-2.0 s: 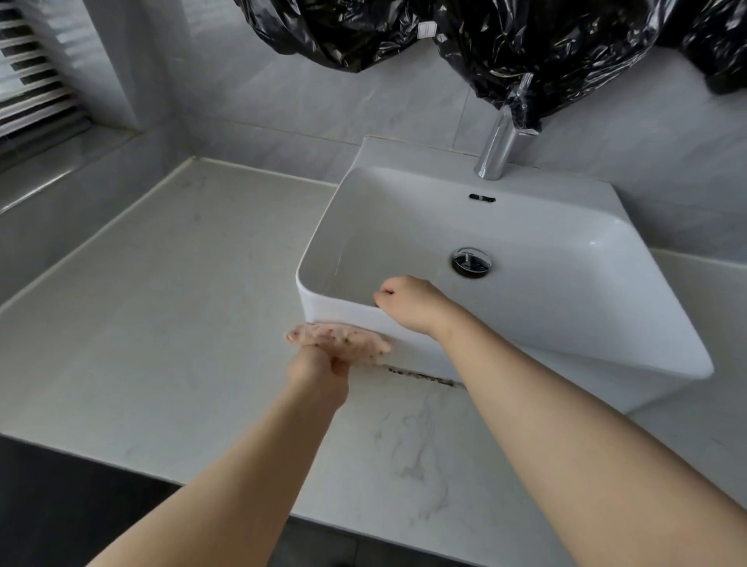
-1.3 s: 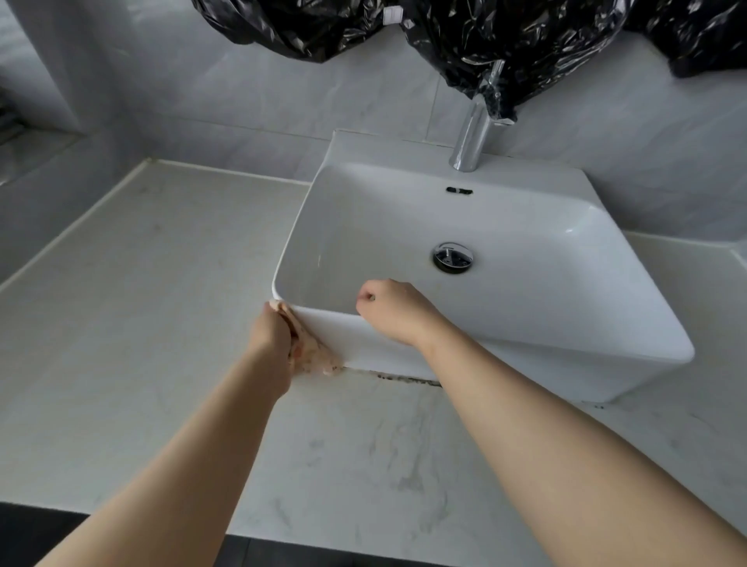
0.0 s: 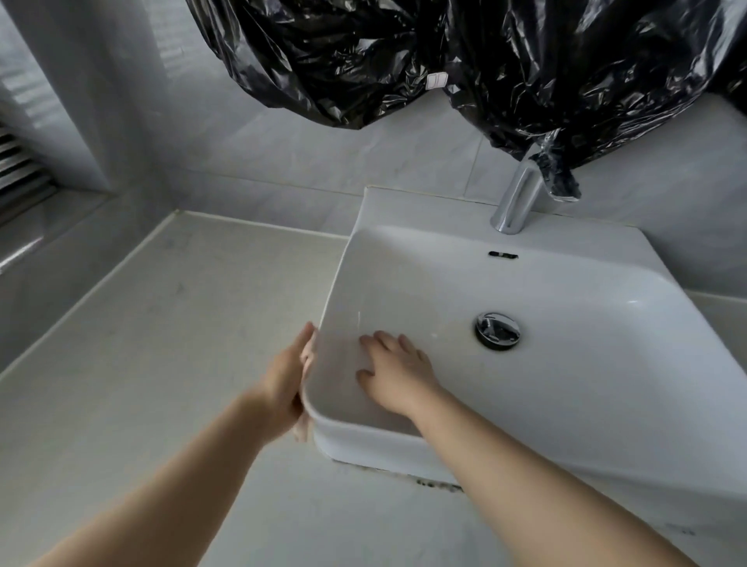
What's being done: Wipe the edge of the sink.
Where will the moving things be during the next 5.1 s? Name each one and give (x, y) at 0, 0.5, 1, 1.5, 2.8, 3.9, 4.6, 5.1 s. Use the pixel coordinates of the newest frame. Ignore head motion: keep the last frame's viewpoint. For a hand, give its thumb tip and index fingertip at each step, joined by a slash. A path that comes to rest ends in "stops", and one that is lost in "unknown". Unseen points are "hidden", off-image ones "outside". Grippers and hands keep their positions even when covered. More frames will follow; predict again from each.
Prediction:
pink spotted rag: (307, 380) (311, 377) (329, 311) (338, 316) (331, 294) hidden (342, 260) (345, 250)
left hand: (316, 325)/(355, 351) (320, 322)/(356, 353) (333, 286)/(363, 304) (332, 283)/(366, 296) (339, 284)/(353, 302) (354, 241)/(353, 252) (354, 239)/(372, 234) unknown
right hand: (359, 366)/(361, 335) (356, 364)/(361, 329) (357, 360)/(359, 326) (354, 344)/(357, 313) (355, 345)/(359, 310) (391, 249)/(393, 227) (384, 245)/(404, 222) (380, 246)/(405, 222)

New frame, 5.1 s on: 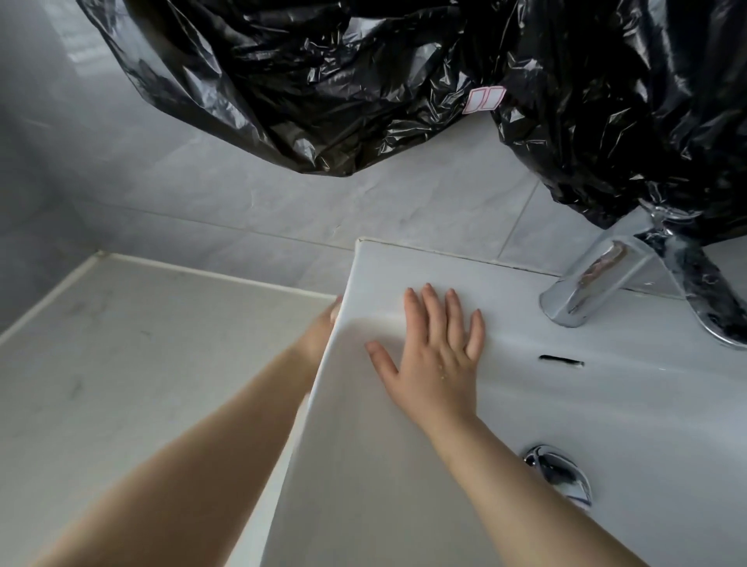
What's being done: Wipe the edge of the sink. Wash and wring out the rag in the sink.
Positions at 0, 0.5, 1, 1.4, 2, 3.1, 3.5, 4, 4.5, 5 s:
pink spotted rag: (323, 342) (327, 327) (375, 308) (412, 306) (481, 304) (614, 449) (646, 501) (639, 479) (584, 453) (614, 515)
chrome faucet lever: (666, 213) (666, 213) (666, 213) (666, 213) (666, 213) (666, 213) (654, 207) (729, 166) stops
right hand: (376, 338)/(414, 297) (396, 344)/(414, 302) (416, 352)/(414, 290) (462, 308)/(446, 280) (470, 304)/(467, 280) (636, 414)/(642, 395) (668, 434)/(670, 439) (657, 416)/(665, 428) (600, 405)/(566, 420) (644, 388)/(642, 412)

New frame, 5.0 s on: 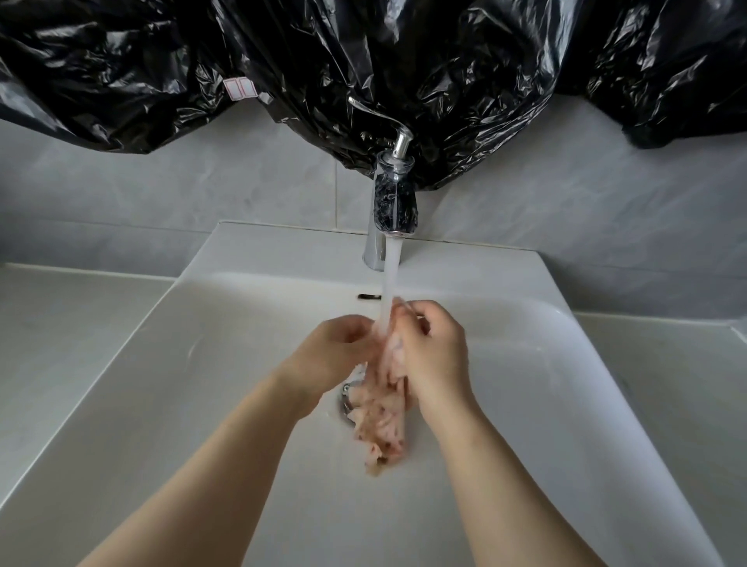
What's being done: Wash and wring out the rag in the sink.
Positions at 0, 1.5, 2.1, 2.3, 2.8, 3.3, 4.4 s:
pink spotted rag: (382, 397) (380, 383) (366, 443) (372, 395) (398, 341) (364, 338) (393, 356)
left hand: (384, 343)/(386, 349) (378, 309)/(382, 323) (362, 320)/(378, 346) (368, 321)/(380, 356) (400, 378)/(392, 365) (366, 321)/(377, 337) (359, 315)/(377, 326)
right hand: (402, 297)/(401, 316) (406, 312)/(392, 323) (340, 314)/(347, 357) (377, 295)/(378, 324) (419, 292)/(428, 279) (352, 315)/(358, 322) (376, 313)/(389, 322)

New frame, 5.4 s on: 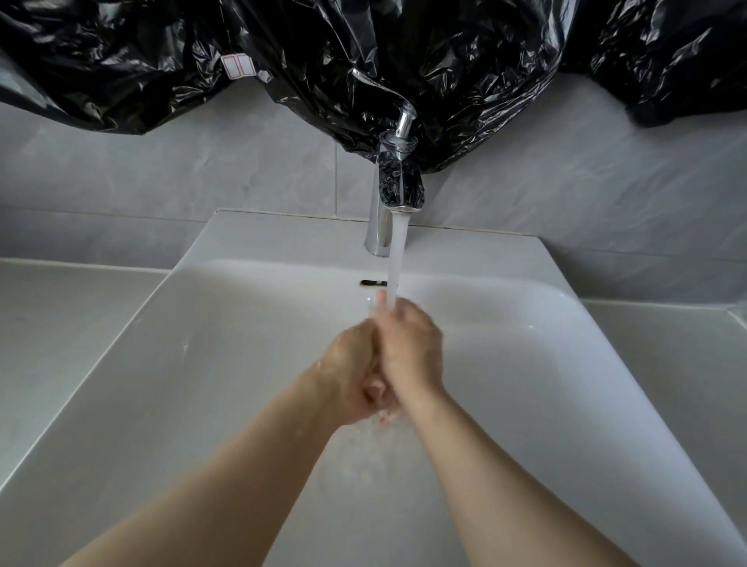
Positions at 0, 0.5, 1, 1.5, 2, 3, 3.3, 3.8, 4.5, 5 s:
pink spotted rag: (379, 392) (394, 344) (380, 340) (380, 329) (383, 330) (386, 296) (361, 320) (380, 323) (391, 285) (344, 249)
chrome faucet lever: (384, 90) (384, 90) (384, 90) (384, 90) (384, 90) (384, 90) (384, 90) (384, 90) (389, 86) (391, 111)
left hand: (392, 315)/(409, 343) (381, 272)/(408, 302) (395, 317)/(407, 324) (337, 310)/(339, 298) (384, 300)/(391, 321) (366, 289)/(378, 294) (371, 282)/(383, 307) (395, 294)/(404, 314) (400, 298)/(399, 293) (350, 296)/(374, 263)
right hand: (387, 287)/(376, 321) (420, 289)/(375, 319) (369, 292)/(370, 312) (409, 297)/(428, 285) (402, 285)/(405, 302) (393, 282)/(408, 282) (397, 294)/(387, 309) (405, 299)/(399, 303) (415, 133)/(412, 81) (397, 217)/(371, 199)

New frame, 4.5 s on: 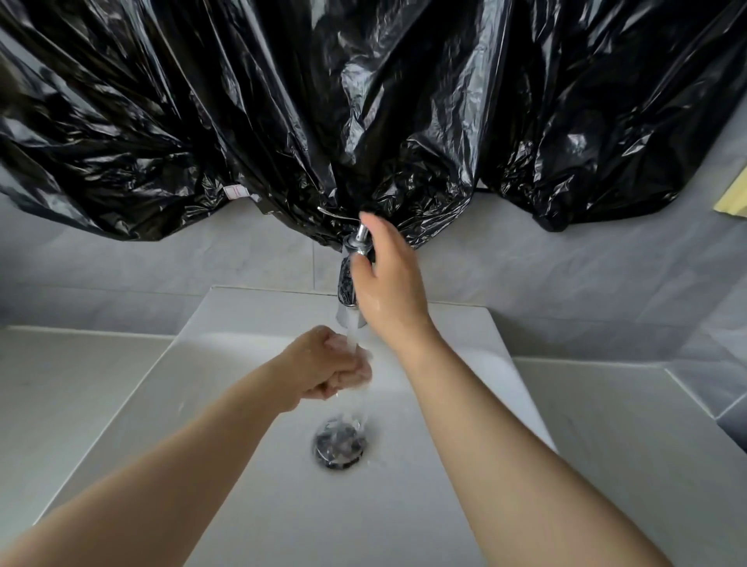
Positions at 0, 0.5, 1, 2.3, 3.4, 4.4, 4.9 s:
pink spotted rag: (348, 362) (308, 338) (314, 452) (349, 477) (371, 460) (383, 435) (387, 405)
chrome faucet lever: (344, 217) (346, 236) stops
left hand: (355, 372)/(353, 369) (312, 374)/(331, 349) (338, 453)/(344, 440) (377, 497)/(357, 467) (395, 471)/(359, 451) (363, 411)/(372, 402) (367, 393)/(354, 396)
right hand: (362, 252)/(361, 214) (346, 316)/(330, 299) (367, 441)/(324, 384) (395, 429)/(371, 417) (407, 406)/(371, 376) (368, 473)/(379, 463) (412, 381)/(405, 389)

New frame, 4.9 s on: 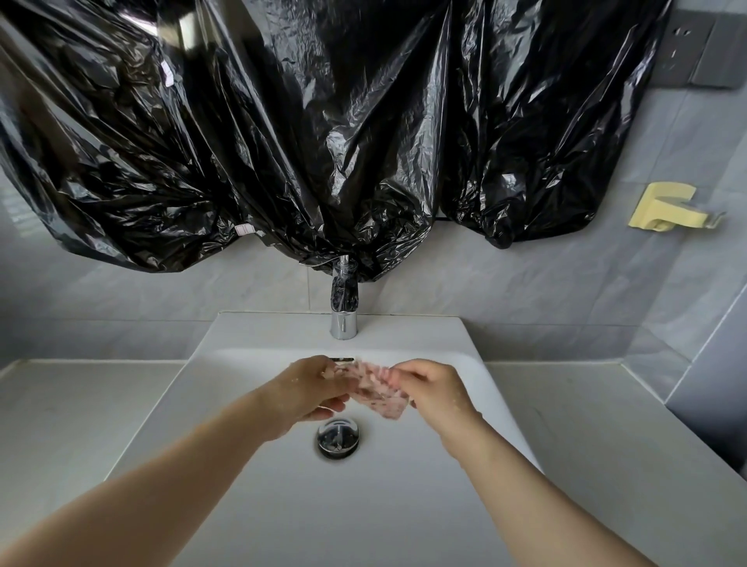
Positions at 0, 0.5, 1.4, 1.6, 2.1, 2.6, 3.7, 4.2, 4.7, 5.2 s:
pink spotted rag: (373, 387) (378, 394) (370, 390) (366, 377) (351, 383) (331, 390) (349, 401) (374, 407) (393, 380) (413, 324)
left hand: (358, 379)/(348, 382) (347, 352)/(345, 352) (331, 338)/(352, 351) (350, 338)/(354, 344) (309, 341)/(312, 330) (336, 349)/(345, 317) (327, 397)/(313, 381) (356, 369)/(366, 382) (367, 363)/(378, 364) (390, 332)/(391, 330)
right hand: (392, 367)/(387, 373) (374, 338)/(382, 346) (398, 330)/(386, 346) (407, 341)/(390, 347) (440, 363)/(434, 344) (340, 412)/(347, 400) (383, 384)/(394, 361) (380, 379)/(381, 375) (415, 366)/(390, 379) (424, 332)/(425, 326)

